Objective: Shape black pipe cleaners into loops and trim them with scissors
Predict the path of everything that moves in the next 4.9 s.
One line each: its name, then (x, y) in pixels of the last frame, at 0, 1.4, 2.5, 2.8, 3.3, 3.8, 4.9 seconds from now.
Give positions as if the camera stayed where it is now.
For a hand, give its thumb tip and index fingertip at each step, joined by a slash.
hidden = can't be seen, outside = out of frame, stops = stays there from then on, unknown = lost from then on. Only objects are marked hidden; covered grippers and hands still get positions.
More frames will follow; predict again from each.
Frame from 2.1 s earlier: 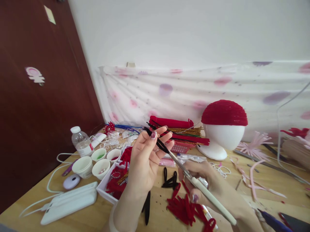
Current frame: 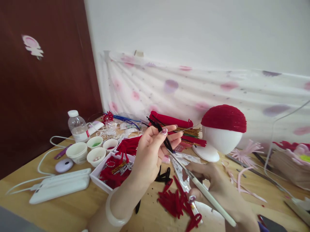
white-handled scissors: (197, 183) (192, 179) (203, 169) (195, 167) (197, 165) (196, 165) (230, 169)
black pipe cleaner loop: (165, 139) (161, 138) (190, 141) (187, 143) (189, 146) stops
left hand: (169, 129)/(160, 136) (163, 128)/(157, 134) (186, 139)/(180, 137) (188, 143)/(186, 142) (191, 146)/(189, 144) (199, 149)/(191, 145) (195, 148)/(182, 142)
right hand: (188, 198)/(193, 190) (176, 187)/(190, 183) (199, 174)/(185, 170) (179, 163)/(184, 154) (184, 160)/(187, 153) (183, 159)/(186, 154) (207, 164)/(203, 163)

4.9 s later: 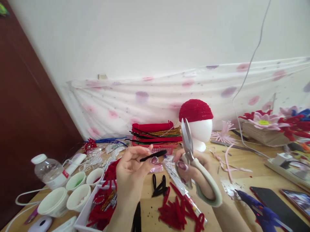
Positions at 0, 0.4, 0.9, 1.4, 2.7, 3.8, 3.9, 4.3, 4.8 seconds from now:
white-handled scissors: (194, 162) (194, 192) (193, 192) (193, 191) (190, 169) (190, 157) (184, 160) (182, 164) (186, 161)
black pipe cleaner loop: (154, 155) (156, 182) (157, 182) (156, 180) (157, 162) (126, 158) (134, 158) (143, 160) (150, 154)
left hand: (157, 156)/(146, 154) (153, 176)/(143, 173) (156, 178)/(149, 174) (155, 177)/(146, 171) (161, 158)/(153, 151) (135, 144)/(134, 151) (143, 146)/(142, 149) (150, 146)/(151, 145) (159, 152)/(160, 147)
right hand: (175, 165)/(174, 165) (181, 194)/(172, 184) (177, 198)/(177, 192) (176, 199)/(175, 188) (170, 178)/(173, 175) (168, 164)/(172, 154) (164, 166)/(168, 155) (161, 175)/(165, 159) (163, 166)/(170, 156)

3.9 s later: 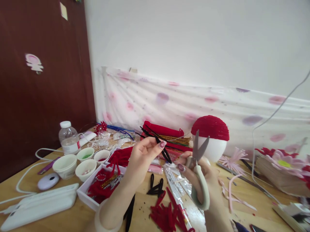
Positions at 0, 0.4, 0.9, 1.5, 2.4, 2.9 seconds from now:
white-handled scissors: (199, 169) (196, 171) (201, 170) (217, 166) (217, 176) (208, 164)
black pipe cleaner loop: (163, 150) (170, 153) (172, 151) (168, 146) (154, 208) (154, 208)
black pipe cleaner loop: (152, 182) (152, 182) (152, 182) (152, 182) (153, 181) (187, 166)
left hand: (165, 142)/(162, 145) (171, 145)/(170, 145) (178, 153)/(178, 149) (166, 145)/(163, 147) (157, 181)/(154, 174) (176, 162)/(173, 165)
right hand: (177, 168)/(182, 159) (172, 175)/(180, 161) (176, 167)/(184, 161) (193, 165)/(198, 159) (207, 172)/(209, 174) (193, 165)/(196, 157)

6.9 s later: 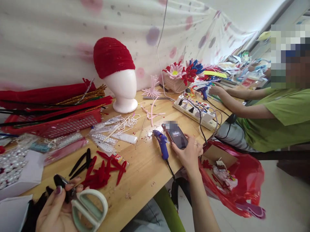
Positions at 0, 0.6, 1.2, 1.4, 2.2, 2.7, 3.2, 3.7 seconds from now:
white-handled scissors: hidden (84, 203) (82, 210) (80, 215) (72, 231) (79, 228) (85, 224) (113, 187)
black pipe cleaner loop: hidden (66, 184) (62, 189) (62, 191) (58, 203) (67, 193) (82, 189) (91, 214)
right hand: (173, 142)/(183, 135) (173, 142)/(180, 134) (183, 147)/(193, 138) (174, 148)/(185, 133) (198, 149)/(198, 145) (129, 179)/(126, 181) outside/(87, 219) (93, 204)/(111, 175)

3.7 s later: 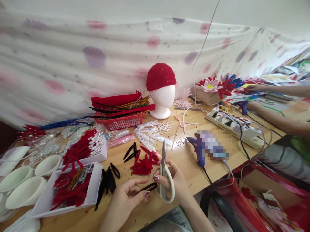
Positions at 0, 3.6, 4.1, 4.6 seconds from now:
white-handled scissors: (165, 173) (139, 195) (140, 195) (139, 199)
black pipe cleaner loop: (147, 189) (137, 175) stops
left hand: (148, 189)/(148, 184) (137, 171)/(141, 169) (136, 173)/(140, 171) (138, 173)/(138, 178)
right hand: (154, 179)/(159, 164) (214, 154)/(233, 145) (238, 157)/(256, 152) (199, 168)/(192, 176)

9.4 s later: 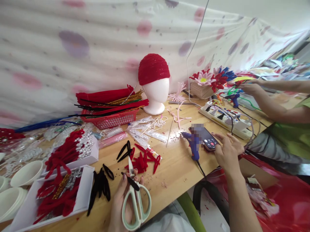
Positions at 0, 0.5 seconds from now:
right hand: (217, 144)/(213, 134) (201, 130)/(208, 122)

